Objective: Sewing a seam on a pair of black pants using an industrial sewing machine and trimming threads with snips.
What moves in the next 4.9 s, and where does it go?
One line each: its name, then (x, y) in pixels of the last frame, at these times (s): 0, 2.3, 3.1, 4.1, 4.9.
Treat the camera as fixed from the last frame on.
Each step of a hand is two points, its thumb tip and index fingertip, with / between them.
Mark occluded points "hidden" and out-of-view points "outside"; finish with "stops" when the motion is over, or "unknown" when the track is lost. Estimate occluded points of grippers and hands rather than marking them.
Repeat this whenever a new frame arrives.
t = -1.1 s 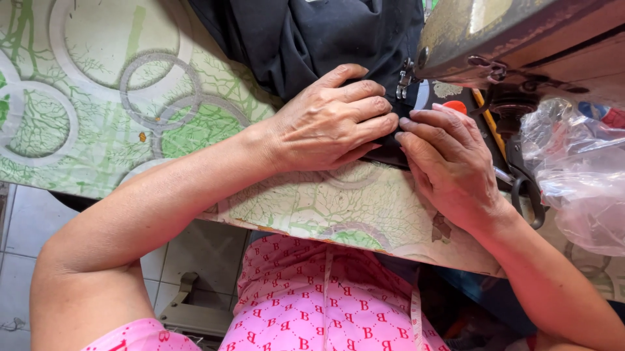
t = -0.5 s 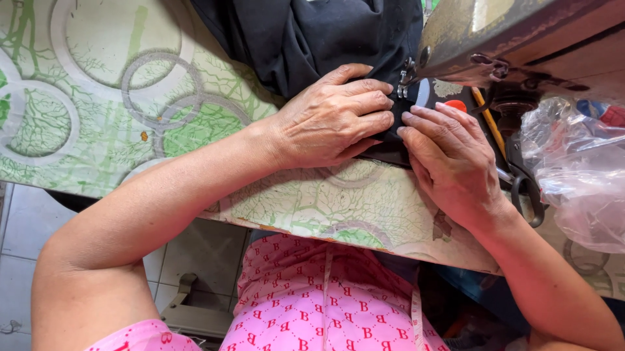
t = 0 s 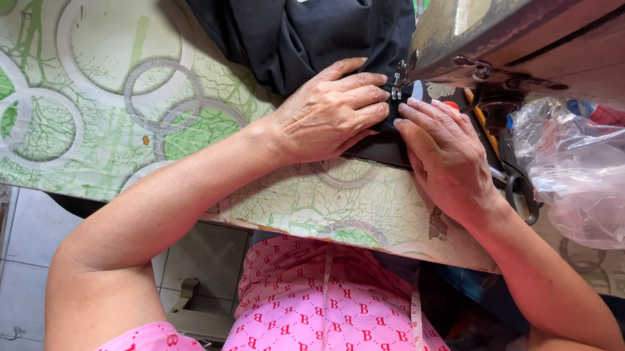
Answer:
black pants: (311, 41) (217, 194) (196, 214) (210, 213) (205, 221)
blue thread snips: hidden (474, 213) (474, 255) (297, 270) (272, 271)
left hand: (381, 126)/(379, 116) (269, 301)/(288, 286) (234, 255)/(238, 244) (241, 262)/(249, 251) (233, 271)/(251, 265)
right hand: (409, 132)/(398, 125) (598, 248)/(598, 240) (477, 254)/(478, 252) (281, 275)/(291, 255) (259, 276)/(280, 268)

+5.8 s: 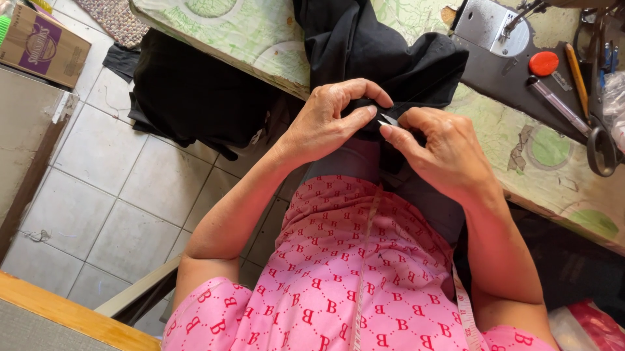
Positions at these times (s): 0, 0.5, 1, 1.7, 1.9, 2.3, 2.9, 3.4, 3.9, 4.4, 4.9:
black pants: (371, 54) (371, 52) (374, 52) (379, 50) (379, 51) (380, 51) (385, 54) (386, 65) (404, 90) (400, 96) (397, 94)
blue thread snips: (396, 126) (398, 120) (452, 129) (408, 122) (405, 122) (447, 114) (584, 185) (452, 144) (477, 151) (453, 169) (422, 173)
left hand: (370, 112)/(389, 107) (370, 111)/(390, 107) (372, 102)/(389, 104) (373, 103)/(389, 101) (375, 105)/(388, 103) (375, 104)/(389, 100) (375, 107)/(391, 94) (403, 137)/(408, 136) (409, 171)/(410, 177) (408, 173)/(408, 177) (402, 178)/(401, 179)
right hand: (385, 128)/(399, 134) (394, 127)/(397, 133) (420, 117)/(422, 121) (398, 127)/(409, 121) (393, 128)/(404, 122) (407, 114)/(418, 103) (533, 193)/(523, 185) (422, 131)/(424, 129) (463, 137)/(455, 135) (437, 172)/(451, 144) (414, 178)/(428, 181)

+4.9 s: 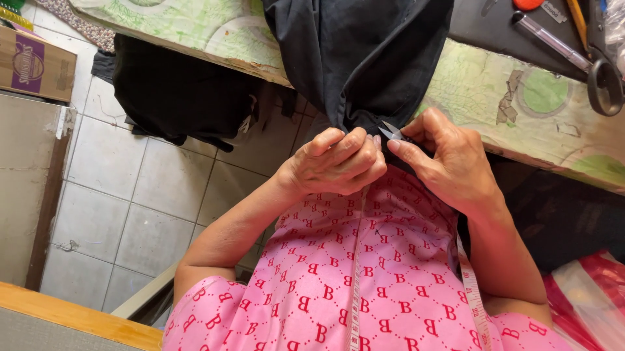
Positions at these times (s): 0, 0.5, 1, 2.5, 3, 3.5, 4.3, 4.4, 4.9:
black pants: (356, 54) (356, 56) (357, 58) (359, 52) (350, 41) (343, 28) outside outside (303, 8)
blue thread snips: (400, 137) (404, 125) (437, 143) (405, 139) (479, 114) (562, 86) stops
left hand: (375, 147)/(375, 148) (374, 148)/(380, 144) (369, 141)/(367, 152) (359, 123)/(361, 125) (372, 138)/(370, 138) (368, 132)/(372, 129) (347, 109)/(326, 108) (335, 149)/(303, 186) (213, 59)/(190, 59)
right hand: (395, 145)/(411, 146) (410, 130)/(411, 132) (401, 145)/(417, 147) (390, 145)/(403, 133) (372, 139)/(382, 141) (458, 113)/(453, 70) (357, 123)/(368, 103) (363, 145)/(371, 121) (399, 29)/(411, 30)

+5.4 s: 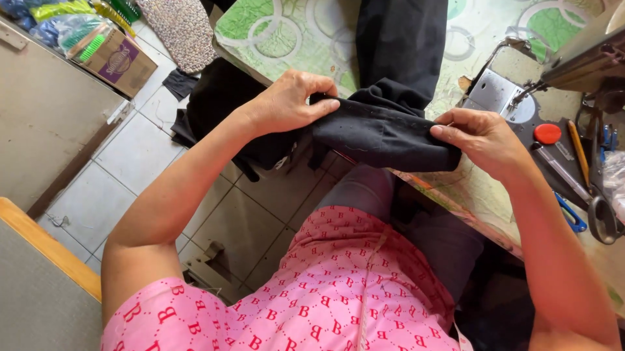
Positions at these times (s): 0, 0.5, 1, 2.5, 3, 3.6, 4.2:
black pants: (391, 102) (393, 101) (400, 90) (396, 110) (404, 113) (410, 112) (398, 120)
left hand: (337, 105)/(335, 108) (348, 90)/(345, 77) (395, 147)/(403, 115) (334, 146)/(336, 137) (388, 121)/(389, 118) (404, 122)/(412, 99) (385, 124)/(401, 102)
right hand: (434, 129)/(433, 137) (445, 130)/(448, 115) (392, 152)/(404, 111) (438, 101)/(438, 96) (419, 96)/(419, 92) (427, 121)/(426, 106) (416, 109)/(416, 115)

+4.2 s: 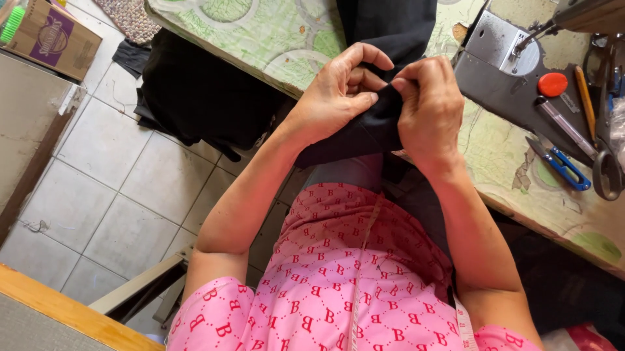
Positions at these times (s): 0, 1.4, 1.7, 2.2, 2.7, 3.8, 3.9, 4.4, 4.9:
black pants: (386, 93) (387, 78) (388, 67) (379, 83) (380, 54) (383, 82) stops
left hand: (372, 99)/(389, 71) (366, 101)/(380, 63) (371, 101)/(380, 61) (367, 101)/(378, 69) (387, 91)/(383, 93) (362, 120)/(368, 108) (360, 118)/(367, 110) (358, 119)/(357, 97) (350, 115)/(350, 96)
right hand: (407, 77)/(407, 84) (411, 88)/(413, 96) (394, 89)/(394, 89) (405, 89)/(396, 71) (409, 75)/(403, 77) (397, 79)/(401, 78) (402, 78)/(404, 66) (372, 103)/(371, 103) (379, 141)/(383, 151)

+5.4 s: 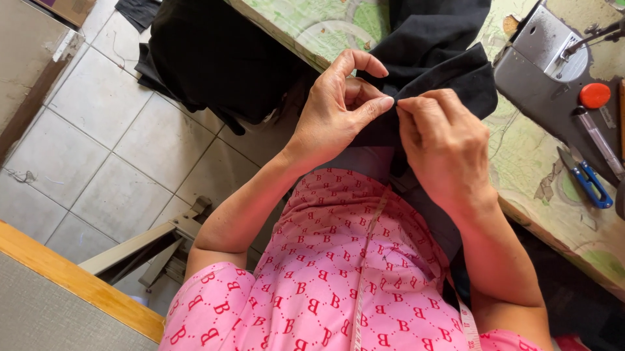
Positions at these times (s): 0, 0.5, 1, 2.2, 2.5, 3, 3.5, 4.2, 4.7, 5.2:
black pants: (430, 63) (425, 72) (422, 72) (426, 60) (426, 62) (421, 66) (443, 85) (485, 101) (495, 112) (489, 133)
left hand: (391, 101)/(383, 78) (373, 114)/(369, 92) (378, 115)/(375, 88) (386, 118)/(395, 111) (392, 113)/(394, 113) (294, 45)/(303, 63) (394, 122)/(385, 128) (419, 120)/(424, 117) (405, 136)/(401, 132) (328, 138)/(322, 136)
right hand: (402, 102)/(404, 105) (398, 167)/(404, 176) (397, 121)/(399, 121) (412, 95)/(407, 99) (411, 94)/(406, 99) (419, 95)/(413, 101) (480, 104)/(475, 109) (477, 156)/(477, 159) (481, 171)/(478, 176) (440, 221)/(447, 201)

